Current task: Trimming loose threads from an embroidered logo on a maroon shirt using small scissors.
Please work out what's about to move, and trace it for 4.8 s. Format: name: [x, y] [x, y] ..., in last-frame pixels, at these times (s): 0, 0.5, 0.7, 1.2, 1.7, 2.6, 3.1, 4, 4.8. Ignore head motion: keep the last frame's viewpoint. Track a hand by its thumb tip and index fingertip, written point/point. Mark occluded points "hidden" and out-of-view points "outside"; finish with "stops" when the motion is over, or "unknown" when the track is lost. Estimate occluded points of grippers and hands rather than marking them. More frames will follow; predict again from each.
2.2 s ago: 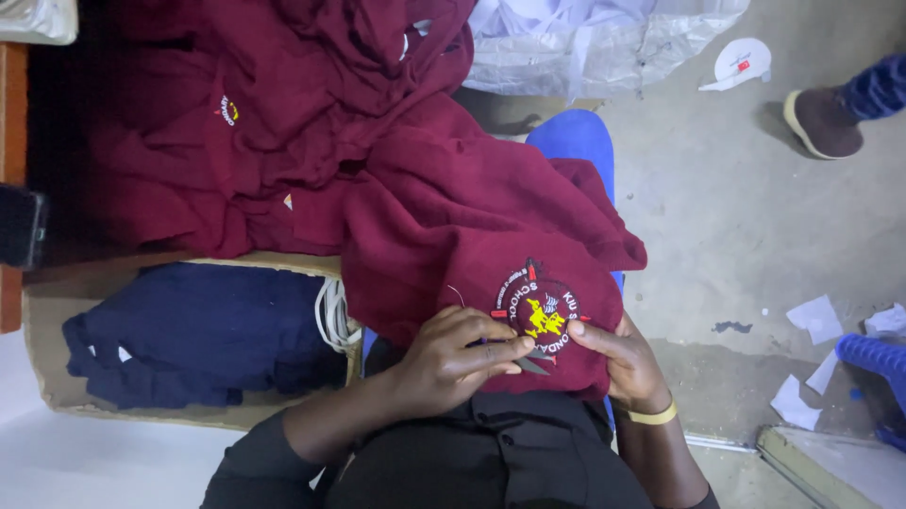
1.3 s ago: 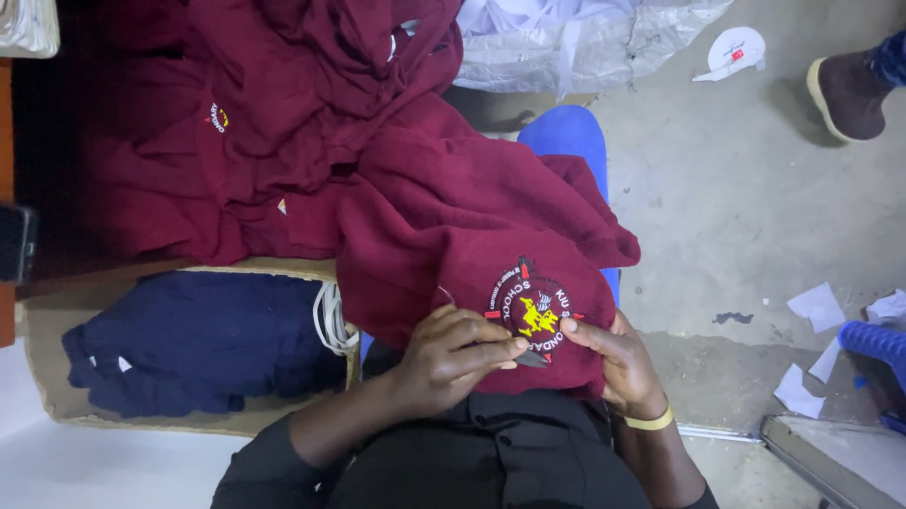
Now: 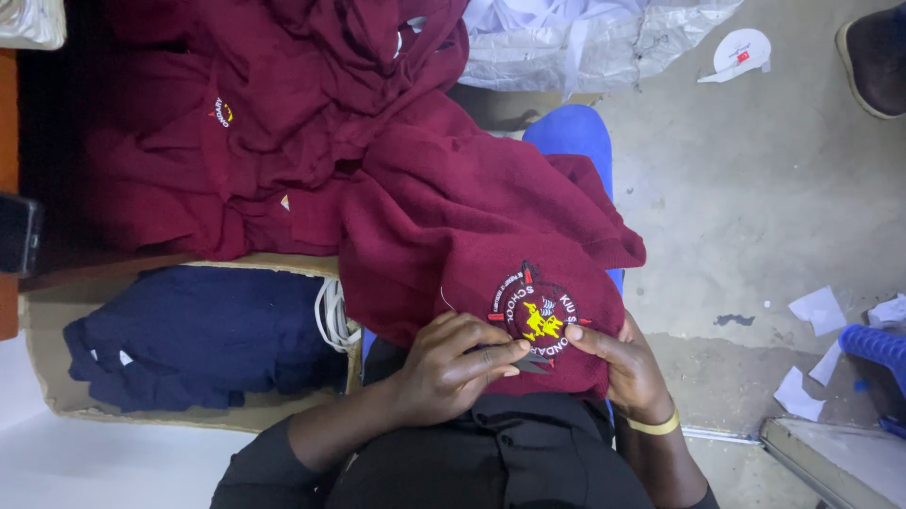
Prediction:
small purple-handled thread scissors: [522, 362] [525, 364] [526, 364] [524, 362] [524, 365] [503, 311] [497, 312] [488, 329] [494, 333]
left hand: [518, 365]/[526, 349] [521, 370]/[530, 351] [525, 371]/[531, 353] [521, 367]/[527, 350] [522, 373]/[529, 352] [505, 323]/[510, 297] [505, 320]/[500, 302] [493, 342]/[491, 318] [493, 339]/[499, 325]
right hand: [567, 331]/[564, 286] [566, 332]/[560, 287] [563, 331]/[559, 288] [562, 333]/[552, 285] [566, 345]/[560, 289] [589, 340]/[551, 289] [591, 349]/[547, 292] [594, 339]/[557, 304] [594, 338]/[556, 302]

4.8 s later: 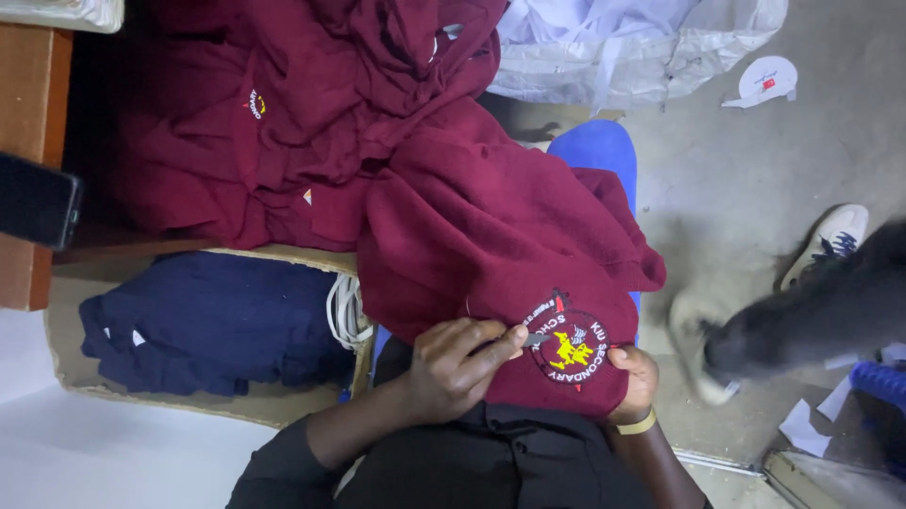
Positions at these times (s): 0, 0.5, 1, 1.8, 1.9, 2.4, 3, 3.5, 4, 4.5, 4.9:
small purple-handled thread scissors: [518, 341] [517, 334] [509, 333] [512, 326] [515, 327] [509, 335] [511, 337] [518, 329] [519, 355] [512, 353] [519, 359]
left hand: [516, 347]/[525, 333] [510, 348]/[521, 331] [514, 341]/[514, 324] [511, 336]/[515, 320] [514, 340]/[518, 320] [511, 344]/[518, 325] [510, 342]/[519, 331] [509, 331]/[520, 323] [526, 370]/[519, 340] [520, 362]/[513, 332] [524, 373]/[516, 343]
right hand: [611, 353]/[574, 315] [610, 356]/[571, 318] [609, 358]/[575, 311] [605, 373]/[572, 313] [607, 372]/[574, 311] [606, 374]/[577, 313] [601, 387]/[573, 324] [588, 379]/[572, 317] [597, 358]/[592, 310] [599, 360]/[597, 312] [599, 350]/[603, 319]

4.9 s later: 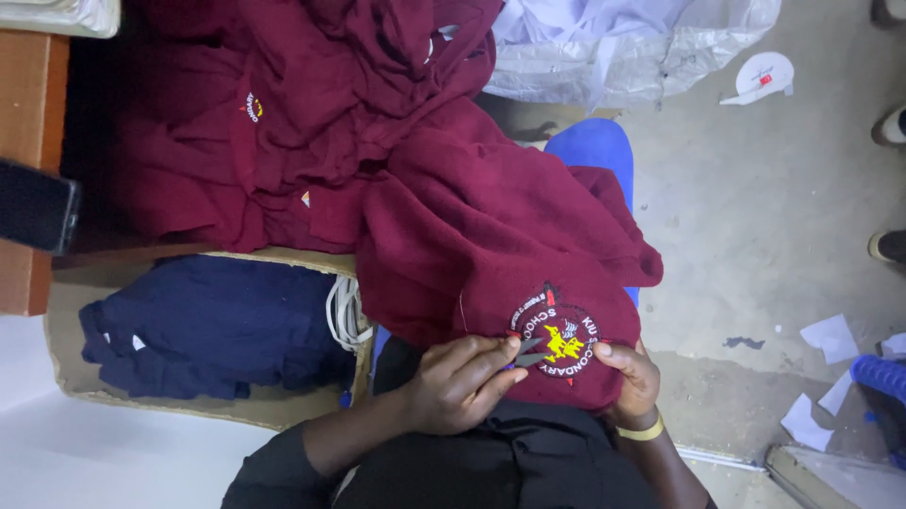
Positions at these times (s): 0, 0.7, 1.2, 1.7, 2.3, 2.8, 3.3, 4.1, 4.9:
small purple-handled thread scissors: [518, 358] [522, 360] [523, 360] [523, 352] [503, 315] [524, 336] [527, 332] [532, 340] [546, 475]
left hand: [523, 372]/[516, 342] [527, 374]/[520, 348] [527, 375]/[520, 347] [525, 365]/[522, 344] [511, 345]/[546, 333] [528, 349]/[550, 335] [518, 339]/[535, 319] [527, 347]/[538, 330] [572, 501]/[561, 489]
right hand: [598, 349]/[602, 318] [593, 354]/[588, 306] [589, 354]/[591, 316] [588, 353]/[587, 308] [591, 348]/[586, 297] [583, 347]/[584, 301] [577, 346]/[577, 296] [579, 345]/[578, 301] [609, 295]/[577, 271]

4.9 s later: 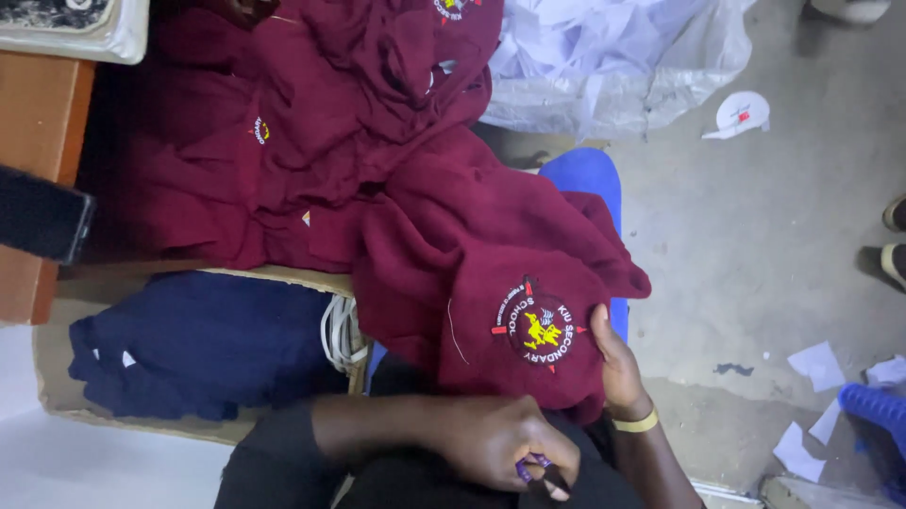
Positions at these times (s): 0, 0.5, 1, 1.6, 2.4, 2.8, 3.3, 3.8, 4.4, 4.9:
small purple-handled thread scissors: [541, 476] [514, 436] [509, 419] [506, 354] [471, 263] [436, 277] [440, 253] [501, 325] stops
maroon shirt with embroidered logo: [495, 273] [493, 266] [489, 271] [497, 272] [469, 297] [484, 312] [494, 307] [490, 270] stops
left hand: [566, 501]/[556, 491] [530, 445]/[553, 457] [530, 435]/[556, 464] [510, 348]/[541, 296] [475, 261]/[487, 256] [471, 267]/[461, 274] [465, 244]/[450, 221] [501, 338]/[518, 312] [503, 340]/[518, 322] [501, 339]/[518, 321]
right hand: [599, 307]/[568, 285] [621, 308]/[578, 289] [613, 298]/[569, 278] [594, 309]/[567, 287] [555, 338]/[548, 289] [555, 364]/[554, 307] [586, 301]/[574, 271] [580, 311]/[570, 276] [585, 322]/[575, 283] [585, 322]/[575, 286]

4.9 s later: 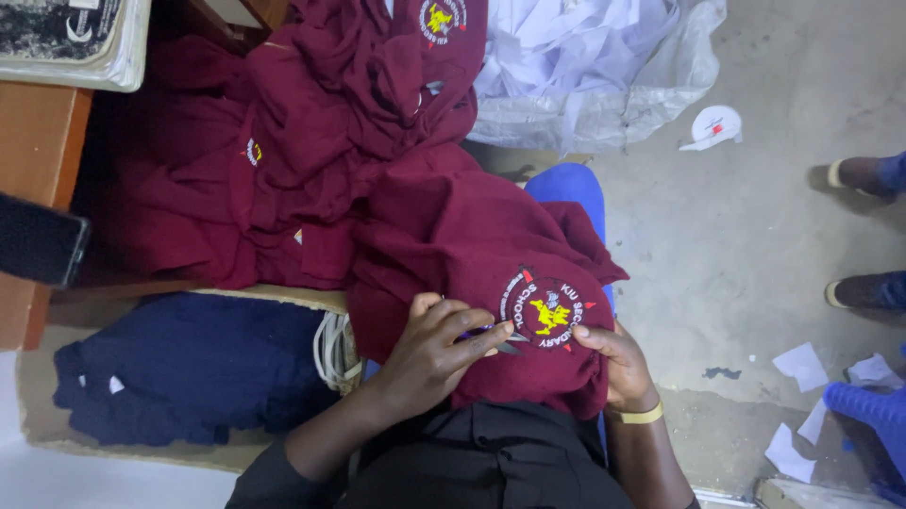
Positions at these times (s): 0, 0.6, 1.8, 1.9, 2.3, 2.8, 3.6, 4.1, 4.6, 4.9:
small purple-handled thread scissors: [497, 336] [440, 288] [257, 115] [283, 301] [419, 370] [410, 433] [556, 437] [532, 418] [508, 360] [509, 362]
maroon shirt with embroidered logo: [480, 281] [481, 304] [445, 339] [445, 339] [445, 339] hidden hidden hidden hidden hidden
maroon shirt with embroidered logo: [402, 79] [402, 79] [347, 63] [284, 165] [432, 266] [463, 289] [443, 296] [458, 301] [442, 289] [451, 284]
left hand: [497, 348]/[513, 329] [443, 295]/[459, 267] [327, 100]/[319, 94] [311, 316]/[356, 316] [467, 366]/[475, 347] [481, 416]/[468, 382] [566, 428]/[553, 428] [554, 427]/[567, 425] [511, 370]/[508, 325] [510, 372]/[504, 342]
right hand: [576, 329]/[565, 294] [542, 340]/[533, 305] [520, 313]/[488, 313] [518, 324]/[461, 316] [528, 338]/[510, 323] [639, 243]/[648, 205] [618, 321]/[551, 304] [563, 374]/[546, 325] [551, 353]/[561, 315] [551, 350]/[565, 314]

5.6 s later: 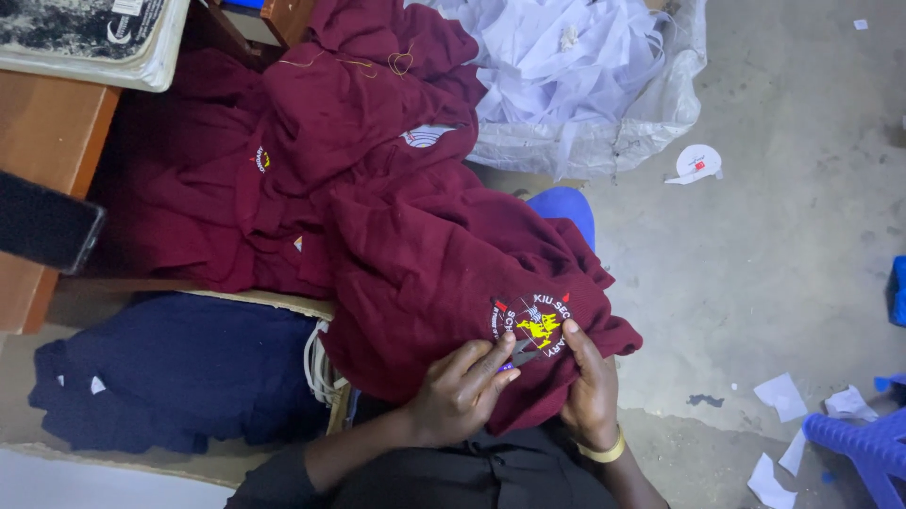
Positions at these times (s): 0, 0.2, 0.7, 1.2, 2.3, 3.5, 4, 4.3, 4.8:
small purple-handled thread scissors: [514, 359] [519, 357] [500, 354] [500, 356] [500, 347] [498, 353] [499, 352] [499, 350] [495, 332]
left hand: [516, 369]/[509, 337] [514, 369]/[518, 346] [500, 366]/[494, 336] [501, 367]/[494, 337] [499, 358]/[496, 334] [497, 365]/[491, 335] [499, 363]/[492, 337] [496, 358]/[494, 339] [490, 339]/[505, 317]
right hand: [545, 363]/[569, 324] [556, 352]/[567, 323] [577, 327]/[548, 310] [580, 333]/[551, 316] [580, 332]/[543, 314] [582, 336]/[550, 316] [583, 338]/[549, 318] [583, 341]/[557, 321] [576, 343]/[552, 319]

